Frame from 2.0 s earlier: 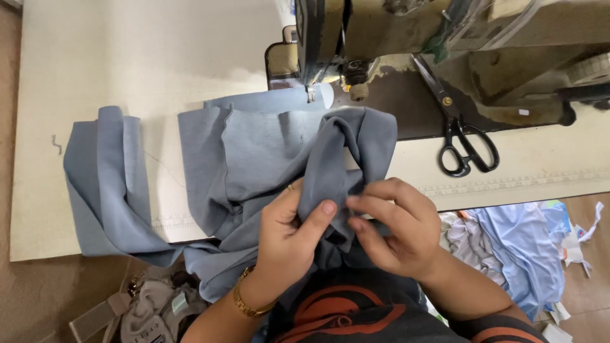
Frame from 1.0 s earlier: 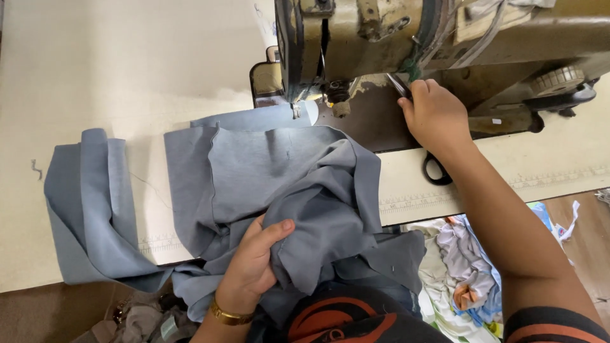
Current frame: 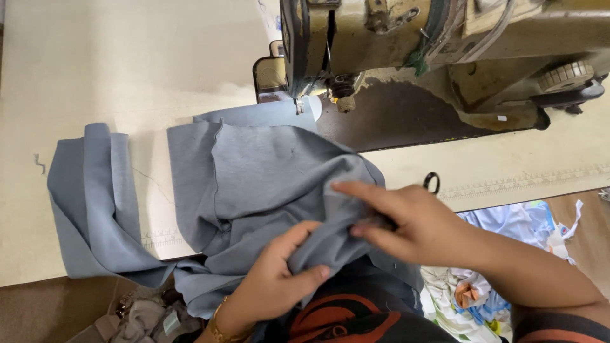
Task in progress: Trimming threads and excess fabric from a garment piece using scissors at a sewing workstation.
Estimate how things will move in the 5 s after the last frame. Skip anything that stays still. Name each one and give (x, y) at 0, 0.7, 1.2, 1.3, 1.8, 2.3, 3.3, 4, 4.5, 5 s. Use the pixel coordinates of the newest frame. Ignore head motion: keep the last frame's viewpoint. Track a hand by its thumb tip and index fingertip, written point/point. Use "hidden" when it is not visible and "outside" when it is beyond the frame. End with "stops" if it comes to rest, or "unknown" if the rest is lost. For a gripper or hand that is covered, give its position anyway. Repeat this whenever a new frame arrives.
black-handled scissors: (400, 212) (382, 220) (411, 199) (420, 198) (420, 199) (369, 222) (340, 191) (360, 176) (408, 226) (406, 228)
blue-gray garment piece: (295, 200) (291, 205) (253, 204) (251, 203) (266, 202) (289, 193) stops
left hand: (329, 268)/(334, 237) (341, 266)/(322, 272) (249, 228)/(233, 200) (244, 227)/(229, 200) (300, 248)/(286, 249) (335, 250)/(316, 266) (296, 219)/(307, 200) (314, 217)/(311, 221) (310, 206)/(308, 217) (310, 212)/(302, 229)
right hand: (355, 232)/(336, 189) (336, 250)/(322, 239) (398, 227)/(372, 186) (416, 223)/(385, 184) (401, 223)/(381, 190) (335, 229)/(343, 232) (318, 194)/(305, 179) (370, 177)/(331, 131) (358, 231)/(331, 207) (358, 228)/(333, 209)

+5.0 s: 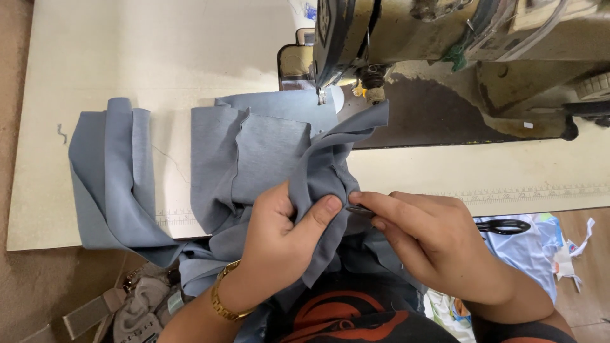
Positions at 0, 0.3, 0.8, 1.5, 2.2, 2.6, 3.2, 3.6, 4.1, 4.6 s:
black-handled scissors: (438, 220) (437, 218) (435, 214) (405, 223) (428, 217) (439, 219) (424, 218) (425, 218) (406, 217) (417, 208)
left hand: (334, 199)/(323, 216) (335, 199)/(318, 221) (337, 197)/(327, 218) (340, 201)/(335, 220) (332, 202)/(327, 220) (336, 206)/(327, 222) (339, 204)/(324, 230) (338, 206)/(323, 233) (340, 208)/(336, 222) (345, 212)/(323, 235)
right hand: (381, 219)/(357, 198) (381, 221)/(358, 197) (376, 215)/(360, 195) (373, 221)/(364, 199) (374, 219)/(360, 197) (377, 220)/(359, 199) (372, 223)/(361, 206) (370, 220)/(360, 204) (385, 220)/(370, 201) (377, 224)/(369, 227)

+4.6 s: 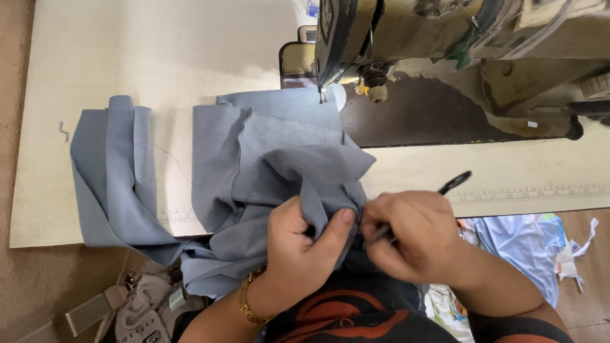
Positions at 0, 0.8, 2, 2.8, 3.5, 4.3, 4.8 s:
black-handled scissors: (419, 208) (441, 203) (420, 203) (410, 205) (436, 216) (446, 221) (437, 217)
left hand: (347, 210)/(324, 233) (343, 208)/(321, 235) (327, 201)/(324, 218) (329, 210)/(328, 221) (331, 215)/(323, 233) (336, 221)/(308, 246) (335, 220)/(311, 247)
right hand: (379, 223)/(371, 226) (358, 217)/(364, 213) (349, 227)/(352, 218) (361, 213)/(361, 204) (375, 222)/(352, 198) (384, 220)/(358, 197) (379, 223)/(355, 203)

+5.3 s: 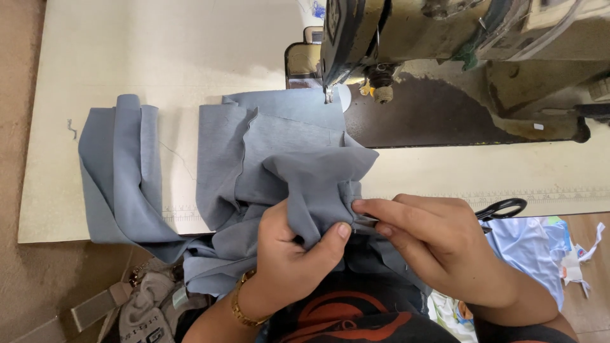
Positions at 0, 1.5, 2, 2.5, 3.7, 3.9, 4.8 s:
black-handled scissors: (443, 218) (421, 236) (467, 269) (514, 303) (426, 172) (417, 183) (441, 200)
blue-gray garment piece: (307, 186) (318, 201) (336, 215) (354, 229) (312, 173) (313, 174) (332, 176)
left hand: (343, 223)/(330, 239) (357, 282)/(366, 278) unknown
right hand: (384, 224)/(359, 204) (405, 277)/(378, 211) unknown

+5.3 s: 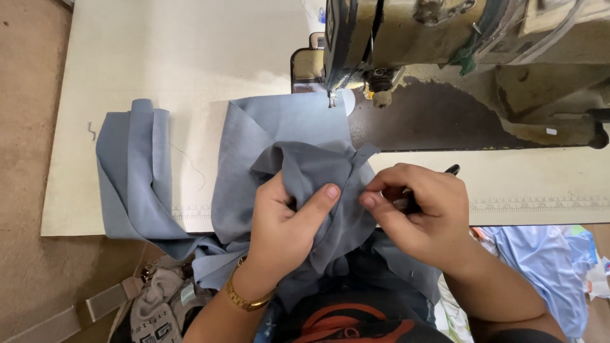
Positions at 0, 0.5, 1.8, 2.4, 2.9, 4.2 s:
black-handled scissors: (412, 198) (385, 176) (440, 208) (405, 210) (428, 214) (398, 215)
left hand: (333, 188)/(331, 189) (326, 188)/(300, 215) (337, 202)/(312, 226) (343, 204)/(318, 232) (329, 192)/(321, 217) (333, 194)/(324, 220)
right hand: (366, 194)/(372, 194) (369, 182)/(349, 168) (364, 213)/(353, 199) (361, 213)/(357, 195) (368, 213)/(353, 189) (361, 213)/(353, 193)

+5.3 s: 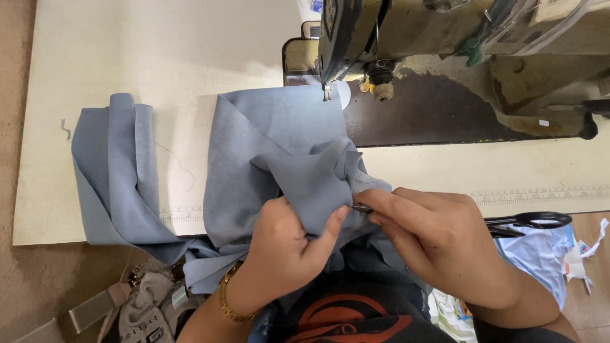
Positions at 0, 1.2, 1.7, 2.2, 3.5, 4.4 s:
black-handled scissors: (462, 218) (433, 189) (435, 200) (390, 204) (390, 193) (416, 214)
blue-gray garment piece: (319, 186) (322, 189) (323, 184) (313, 189) (284, 195) (256, 178)
left hand: (344, 212)/(302, 244) (346, 202)/(324, 229) (332, 198)/(307, 235) (327, 214)/(316, 239) (222, 182)/(188, 151) (327, 196)/(315, 177)
right hand: (378, 216)/(360, 195) (369, 200)/(357, 191) (382, 198)/(384, 186) (355, 200)/(354, 203) (363, 194)/(348, 174) (351, 181)/(329, 167)

